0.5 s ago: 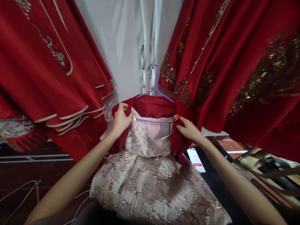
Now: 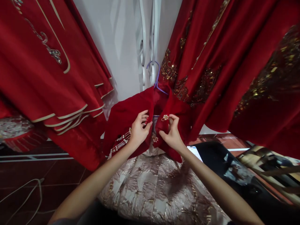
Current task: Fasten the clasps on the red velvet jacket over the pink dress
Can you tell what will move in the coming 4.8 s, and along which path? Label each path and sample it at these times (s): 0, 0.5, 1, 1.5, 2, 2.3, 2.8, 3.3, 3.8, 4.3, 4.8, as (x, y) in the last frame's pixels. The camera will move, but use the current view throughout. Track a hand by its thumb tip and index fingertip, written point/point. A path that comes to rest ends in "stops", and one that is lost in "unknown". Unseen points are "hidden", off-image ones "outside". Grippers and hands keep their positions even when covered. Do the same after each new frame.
red velvet jacket: (146, 112) (149, 116) (151, 122) (151, 124) (151, 123) (151, 123) (151, 125) (152, 123) stops
left hand: (152, 122)/(148, 112) (150, 121)/(152, 116) (151, 120)/(150, 118) (154, 122)/(153, 120) (154, 121)/(156, 122) (157, 122)/(159, 121) (136, 132)/(133, 130) (137, 130)/(135, 129) (137, 129)/(136, 128) (138, 131)/(136, 128) (138, 132)/(137, 130)
right hand: (160, 130)/(166, 114) (160, 125)/(158, 121) (155, 121)/(158, 116) (157, 119)/(156, 115) (157, 121)/(157, 115) (159, 119)/(162, 110) (159, 142)/(158, 137) (144, 136)/(148, 132) (137, 132)/(140, 130) (139, 130)/(142, 129) (138, 128)/(140, 129)

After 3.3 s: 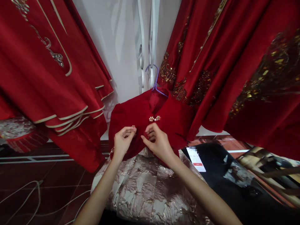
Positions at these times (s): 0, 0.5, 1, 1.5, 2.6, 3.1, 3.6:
left hand: (136, 130)/(135, 130) (137, 129)/(136, 129) (137, 132)/(136, 129) (137, 133)/(136, 131) (142, 147)/(139, 145) (141, 148)/(141, 147) (144, 148)/(143, 147)
right hand: (144, 136)/(147, 133) (137, 133)/(140, 131) (139, 130)/(141, 130) (138, 129)/(140, 129) (145, 148)/(146, 145) (146, 143)/(145, 141) (146, 143)/(145, 140)

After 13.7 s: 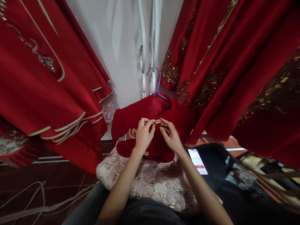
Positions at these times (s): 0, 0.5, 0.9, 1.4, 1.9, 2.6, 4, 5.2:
left hand: (154, 125)/(155, 120) (158, 124)/(156, 123) (157, 123)/(158, 123) (156, 124)/(158, 124) (141, 135)/(141, 131) (137, 137)/(138, 133) (145, 154)/(145, 154) (139, 130)/(140, 127)
right hand: (162, 128)/(162, 119) (163, 128)/(161, 121) (163, 128)/(162, 121) (162, 129)/(162, 121) (161, 130)/(162, 127) (161, 131)/(161, 129) (162, 133)/(160, 132) (173, 121)/(177, 115)

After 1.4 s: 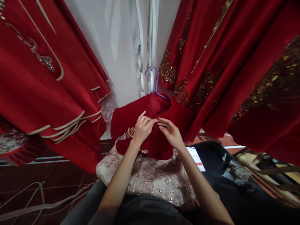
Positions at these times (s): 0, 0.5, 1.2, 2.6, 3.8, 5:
red velvet jacket: (153, 128) (150, 128) (150, 128) (151, 127) (151, 127) (154, 112)
left hand: (155, 122)/(157, 122) (139, 133)/(140, 129) (136, 135)/(136, 131) (144, 152)/(144, 151) (138, 128)/(139, 125) (115, 108)/(114, 109)
right hand: (160, 127)/(160, 119) (159, 128)/(160, 125) (159, 129)/(159, 126) (160, 130)/(158, 129) (170, 119)/(175, 113) (178, 114)/(186, 116)

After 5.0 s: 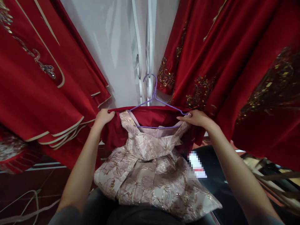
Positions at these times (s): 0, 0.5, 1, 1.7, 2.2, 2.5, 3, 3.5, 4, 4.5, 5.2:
red velvet jacket: (152, 117) (112, 154) (114, 149) stops
pink brocade dress: (154, 167) (155, 168) (155, 169) (153, 172) (158, 175) (158, 172) (158, 173) (161, 175) (155, 173) stops
left hand: (115, 113)/(114, 114) (119, 138)/(121, 122) (129, 116)/(130, 114) (110, 134)/(109, 140) (155, 135)/(153, 137) (160, 133)/(158, 134) (158, 130)/(157, 133) (162, 131)/(162, 133) (123, 119)/(124, 120) (109, 126)/(109, 126) (118, 132)/(113, 123)
right hand: (177, 118)/(185, 120) (186, 115)/(183, 117) (189, 118)/(187, 116) (189, 136)/(188, 138) (189, 126)/(186, 126) (195, 116)/(193, 117) (204, 121)/(203, 123) (187, 112)/(185, 111) (181, 113)/(181, 114) stops

